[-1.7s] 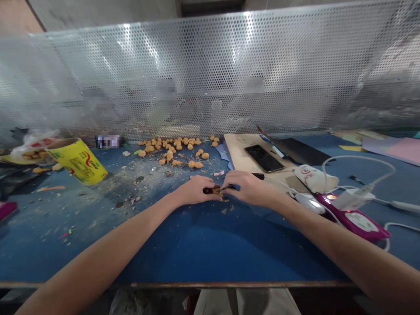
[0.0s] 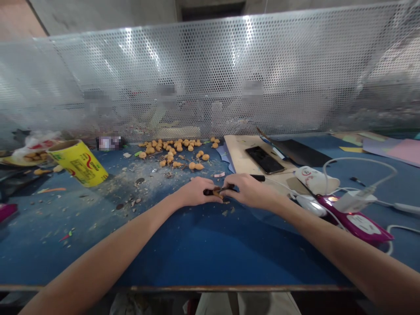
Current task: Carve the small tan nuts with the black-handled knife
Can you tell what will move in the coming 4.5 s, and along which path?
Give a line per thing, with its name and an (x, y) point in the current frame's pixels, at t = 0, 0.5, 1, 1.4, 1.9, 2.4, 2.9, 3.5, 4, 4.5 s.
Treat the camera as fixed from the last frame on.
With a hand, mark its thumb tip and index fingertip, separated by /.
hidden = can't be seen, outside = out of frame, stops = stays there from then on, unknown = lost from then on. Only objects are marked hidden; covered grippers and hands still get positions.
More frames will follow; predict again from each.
right hand: (223, 192)/(227, 194) (224, 196)/(229, 197) (221, 195)/(227, 193) (222, 196)/(227, 193) (222, 195)/(228, 193) (222, 196)/(228, 194) (222, 196)/(227, 193) (222, 194)/(226, 192) (221, 193)/(222, 188) (220, 193)/(218, 179)

